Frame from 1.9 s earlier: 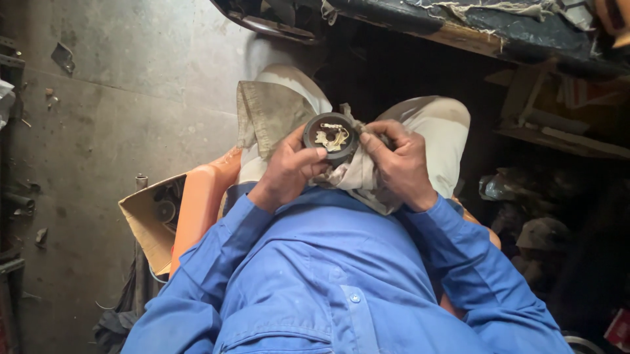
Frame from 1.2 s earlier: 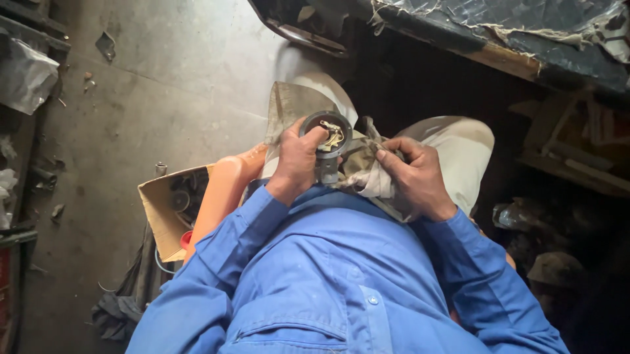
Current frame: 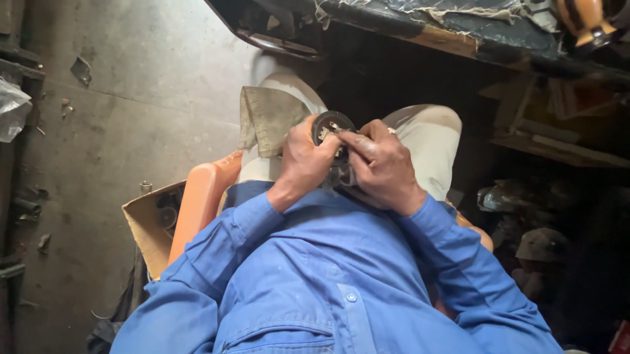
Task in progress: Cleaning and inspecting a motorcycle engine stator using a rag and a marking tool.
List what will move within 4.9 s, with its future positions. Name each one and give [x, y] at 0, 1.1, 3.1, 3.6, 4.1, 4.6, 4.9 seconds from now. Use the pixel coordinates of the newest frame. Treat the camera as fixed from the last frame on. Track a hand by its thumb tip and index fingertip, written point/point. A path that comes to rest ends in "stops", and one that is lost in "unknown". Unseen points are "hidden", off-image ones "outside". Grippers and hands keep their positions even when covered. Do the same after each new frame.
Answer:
round black stator housing: [333, 132] [301, 122] hidden hidden [311, 131] [300, 111] [283, 124]
dirty beige rag: [340, 167] [328, 161] hidden hidden [326, 125] stops
left hand: [335, 134]/[337, 126] [297, 120]/[298, 103] unknown
right hand: [352, 149]/[341, 131] [362, 147]/[359, 136] unknown

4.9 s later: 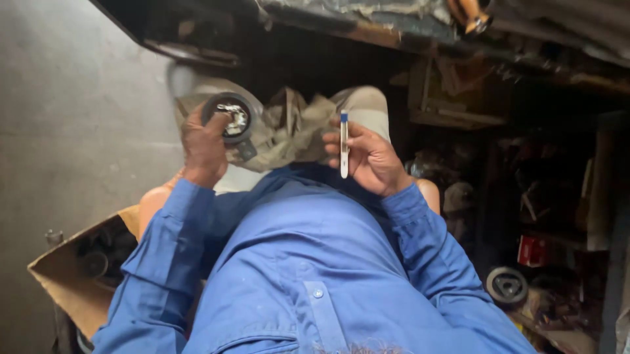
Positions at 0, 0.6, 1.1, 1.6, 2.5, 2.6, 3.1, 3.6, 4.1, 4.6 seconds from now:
round black stator housing: [228, 118] [230, 111] [240, 117] [254, 123] [261, 123] [260, 123] [270, 140] [272, 136] [271, 137] [276, 134]
slim white tool with blue band: [345, 144] [331, 133] [325, 127] [310, 130] [289, 130] [289, 130] [295, 130] [293, 147] [295, 141] [290, 147]
left hand: [227, 115]/[226, 98] [231, 110]/[228, 94] [237, 114]/[239, 100] [250, 120]/[253, 105] [258, 123]/[256, 106] [259, 125]/[258, 110] [249, 115]/[278, 120] [249, 118]/[275, 119] [268, 137]/[269, 114] [256, 131]/[273, 112]
right hand: [351, 135]/[334, 125] [337, 141]/[324, 135] [334, 133]/[326, 142] [322, 134]/[313, 137] [299, 135]/[292, 135] [299, 136]/[291, 135] [302, 135]/[293, 134] [298, 152]/[291, 138] [302, 150]/[296, 136] [299, 156]/[289, 140]

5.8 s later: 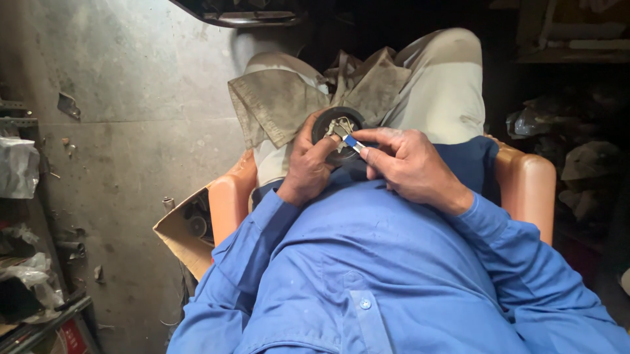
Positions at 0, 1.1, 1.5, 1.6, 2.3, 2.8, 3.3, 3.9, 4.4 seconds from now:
round black stator housing: [339, 133] [337, 136] [329, 131] [329, 133] [327, 131] [321, 127] [324, 127] stops
slim white tool with blue band: [355, 146] [351, 147] [341, 142] [339, 143] [343, 140] [343, 133] [339, 135] stops
left hand: [335, 139]/[336, 110] [309, 118]/[332, 103] [309, 112]/[337, 110] [309, 113]/[337, 111] [300, 109]/[329, 109] [311, 122]/[323, 114] [317, 130]/[321, 107] [321, 129]/[324, 105] [322, 128]/[326, 107]
right hand: [364, 151]/[350, 137] [361, 152]/[345, 137] [347, 150]/[333, 134] [345, 150]/[332, 135] [350, 147]/[341, 130] [352, 142]/[341, 125] [351, 144]/[339, 128] [347, 142]/[335, 126] [345, 142]/[334, 125]

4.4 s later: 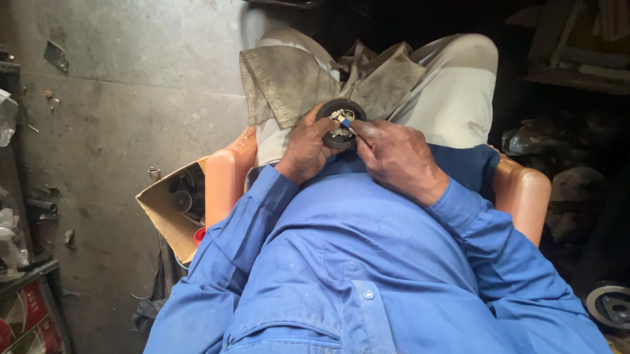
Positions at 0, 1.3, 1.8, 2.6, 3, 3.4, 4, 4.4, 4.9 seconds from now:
round black stator housing: [341, 123] [314, 110] [314, 110] [314, 109] [314, 109] [312, 107] [311, 107] [310, 106] [308, 102]
slim white tool with blue band: [351, 129] [319, 123] [321, 122] [323, 121] [318, 117] [321, 121] [321, 123] [319, 121] [318, 116]
left hand: [334, 122]/[341, 103] [279, 86]/[300, 92] [283, 86]/[302, 90] [280, 85]/[297, 84] [282, 85]/[299, 86] [280, 83]/[298, 87] [277, 81]/[295, 83] stops
right hand: [360, 140]/[351, 120] [329, 137]/[319, 113] [330, 136]/[320, 112] [330, 134]/[321, 112] stops

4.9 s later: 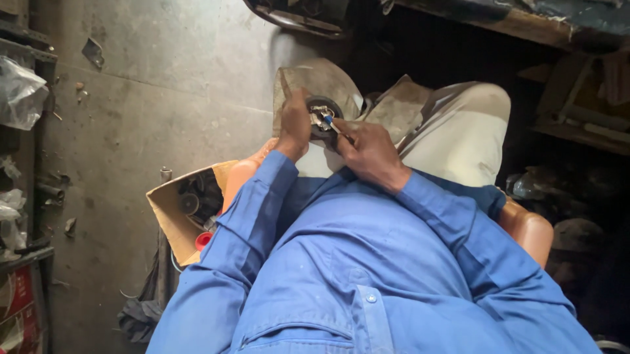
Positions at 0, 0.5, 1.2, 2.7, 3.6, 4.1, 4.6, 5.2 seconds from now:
slim white tool with blue band: [334, 126] [344, 121] [346, 121] [333, 119] [331, 116] [331, 117] [332, 118] [333, 126]
left hand: [297, 93]/[313, 96] [299, 88]/[315, 98] [310, 105]/[321, 100] [313, 109]/[323, 99] [296, 87]/[319, 99] [304, 90]/[322, 102] stops
right hand: [340, 140]/[334, 122] [350, 136]/[347, 128] [350, 125]/[351, 133] [341, 129]/[338, 117] [337, 132]/[333, 117] [338, 131]/[333, 116] [337, 134]/[333, 120] [337, 142]/[331, 126]

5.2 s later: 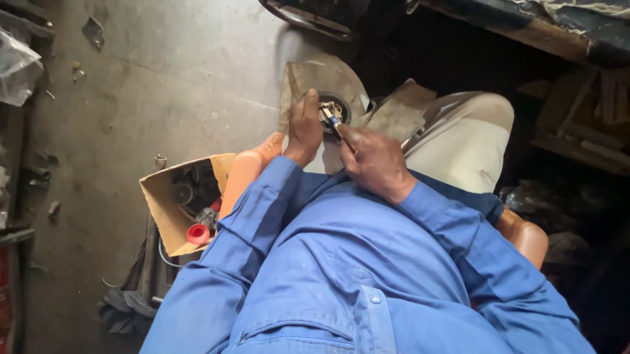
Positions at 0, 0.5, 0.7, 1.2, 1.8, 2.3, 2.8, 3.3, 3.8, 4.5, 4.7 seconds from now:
left hand: [310, 90]/[324, 103] [315, 97]/[327, 100] [323, 107]/[331, 99] [321, 110]/[330, 101] [324, 111]/[332, 102] [324, 110]/[333, 102] [307, 88]/[319, 93] [310, 89]/[327, 110] [311, 90]/[327, 108] [305, 91]/[322, 96] [304, 90]/[322, 99]
right hand: [342, 144]/[337, 127] [352, 139]/[348, 122] [353, 140]/[349, 122] [351, 140]/[345, 122] stops

